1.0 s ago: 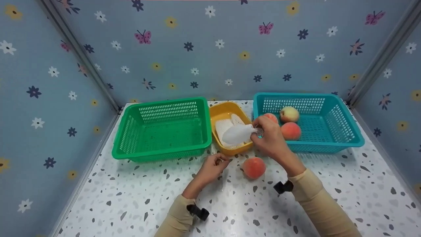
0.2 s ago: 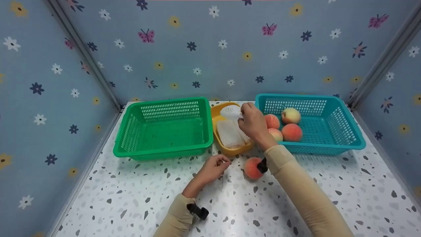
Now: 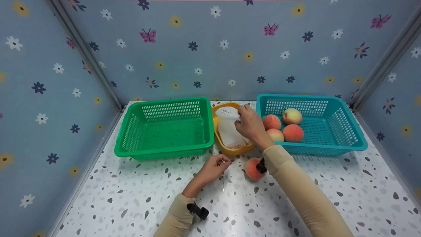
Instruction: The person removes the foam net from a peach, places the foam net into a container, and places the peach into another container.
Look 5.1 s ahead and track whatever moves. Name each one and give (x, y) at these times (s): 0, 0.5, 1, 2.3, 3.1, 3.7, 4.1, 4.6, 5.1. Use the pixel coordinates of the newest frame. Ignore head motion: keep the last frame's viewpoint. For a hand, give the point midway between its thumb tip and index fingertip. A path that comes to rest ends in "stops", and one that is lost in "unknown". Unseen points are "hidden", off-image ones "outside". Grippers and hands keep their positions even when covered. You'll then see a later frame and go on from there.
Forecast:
white foam fruit net: (229, 114) (229, 123) (226, 128) (231, 128) (233, 127) (233, 126) (232, 128) stops
left hand: (226, 159) (226, 160) (228, 161) (229, 165) stops
right hand: (232, 115) (230, 122) (225, 127) (218, 138) (217, 136) (220, 137) (224, 140) (238, 156) (244, 163)

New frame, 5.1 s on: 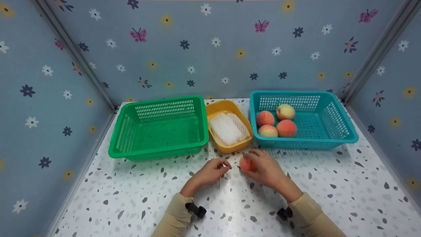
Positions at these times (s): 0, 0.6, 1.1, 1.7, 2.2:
red-orange peach: (249, 164) (249, 164) (254, 158) (275, 117) (277, 105)
right hand: (239, 160) (239, 160) (246, 157) (267, 116) (269, 103)

